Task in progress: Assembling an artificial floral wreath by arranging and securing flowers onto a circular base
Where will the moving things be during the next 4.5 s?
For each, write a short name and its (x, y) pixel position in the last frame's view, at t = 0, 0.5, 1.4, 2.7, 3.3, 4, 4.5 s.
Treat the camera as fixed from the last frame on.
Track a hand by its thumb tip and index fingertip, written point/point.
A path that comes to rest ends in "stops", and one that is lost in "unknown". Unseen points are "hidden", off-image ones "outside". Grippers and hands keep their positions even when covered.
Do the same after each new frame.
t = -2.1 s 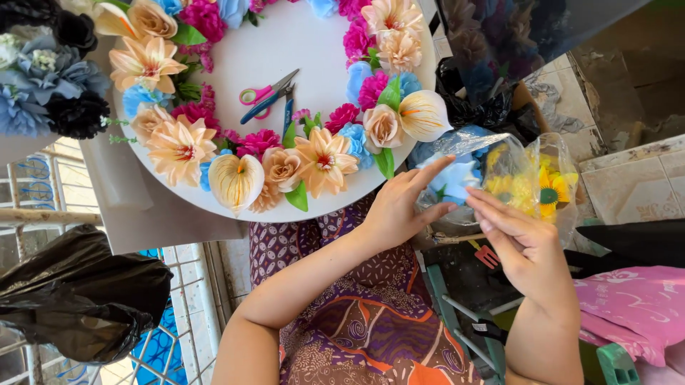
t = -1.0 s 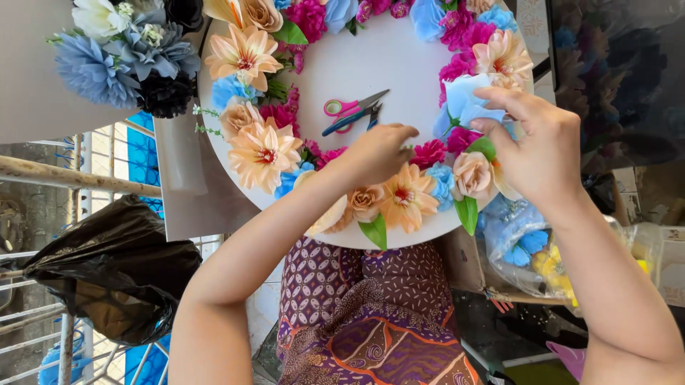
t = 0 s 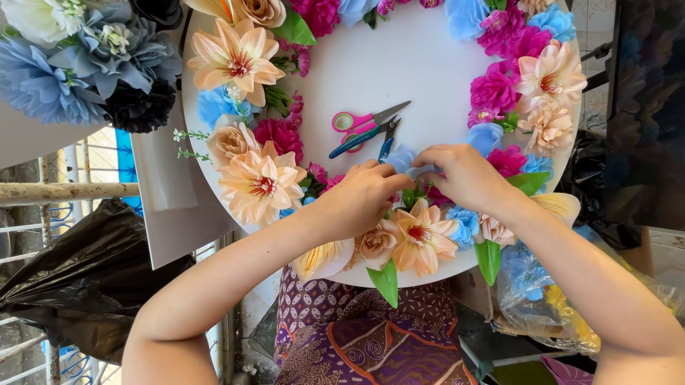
light blue artificial rose: (404, 164) (410, 177) (419, 179) stops
left hand: (386, 206)/(404, 191) (388, 203)/(400, 193) (387, 192)/(402, 183) (380, 198)/(421, 189) (377, 177)/(387, 163) (379, 163)/(386, 144) (393, 182)/(396, 168)
right hand: (426, 179)/(418, 171) (425, 193)/(412, 177) (477, 149)/(457, 141) (561, 263)/(537, 240) (592, 322)/(571, 299) (401, 279)/(395, 279) (375, 328)/(382, 303)

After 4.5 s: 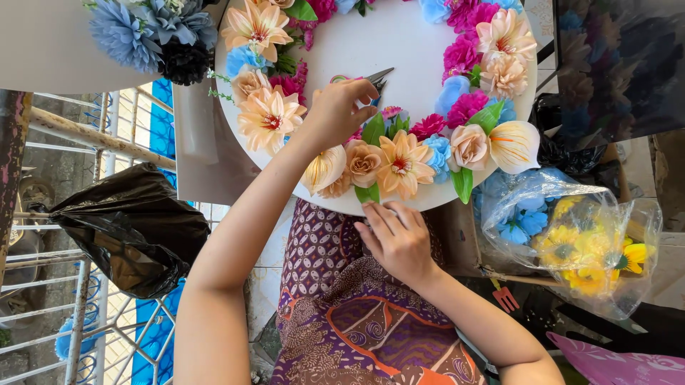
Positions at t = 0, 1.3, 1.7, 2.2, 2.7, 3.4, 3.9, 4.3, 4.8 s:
light blue artificial rose: hidden hidden (564, 206) (532, 227) (411, 222) (386, 242) (375, 242) (374, 249) (405, 175)
left hand: (373, 111)/(375, 99) (510, 222)/(527, 212) (511, 220)/(530, 209) (530, 247)/(536, 202) (389, 212)/(404, 191) (374, 195)/(379, 195) (372, 199)/(375, 208) (372, 210)/(371, 219) (314, 146)/(321, 134)
right hand: (355, 223)/(362, 205) (524, 218)/(525, 208) (557, 246)/(549, 225) (559, 251)/(543, 241) (411, 231)/(427, 197) (385, 219)/(379, 217) (375, 219)/(362, 224) (372, 228)/(362, 236) (410, 165)/(409, 148)

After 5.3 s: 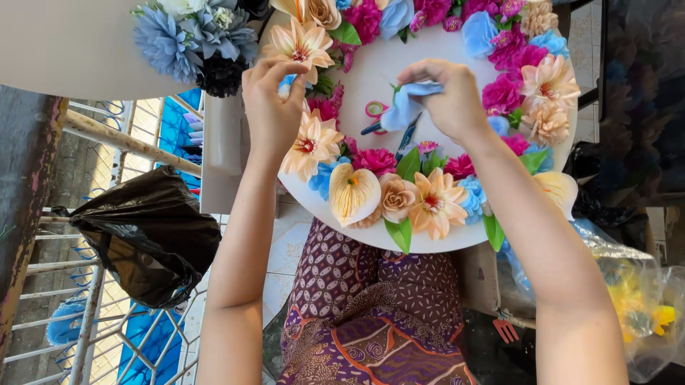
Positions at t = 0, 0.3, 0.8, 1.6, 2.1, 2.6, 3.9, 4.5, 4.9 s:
light blue artificial rose: (407, 106) (377, 87) (366, 65) (344, 47) (343, 34) (356, 63) (322, 79) (328, 71) (323, 69)
left hand: (302, 80)/(305, 72) (330, 66)/(327, 61) (318, 64)/(315, 64) (322, 65)/(316, 47) (324, 56)/(322, 34) (309, 91)/(310, 86) (304, 91)/(310, 64) (314, 76)/(325, 51) (312, 72)/(325, 53)
right hand: (414, 93)/(401, 78) (385, 78)/(375, 67) (371, 58)/(362, 47) (356, 29)/(344, 28) (347, 21)/(341, 16) (356, 59)/(357, 46) (332, 74)/(337, 43) (372, 111)/(347, 102) (390, 125)/(371, 115)

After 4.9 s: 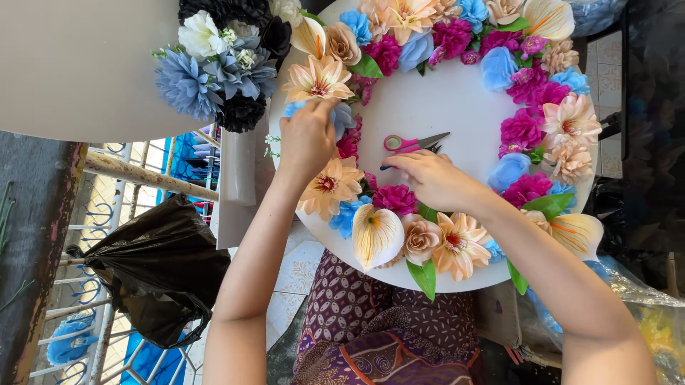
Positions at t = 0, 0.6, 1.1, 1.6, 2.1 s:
left hand: (329, 122)/(342, 102) (359, 200)/(362, 173) (407, 262)/(407, 248) (404, 273)/(410, 246) (426, 297)/(425, 297)
right hand: (409, 174)/(388, 162) (520, 201)/(505, 170) (447, 284)/(464, 247) (438, 293)/(443, 267) (453, 306)/(465, 277)

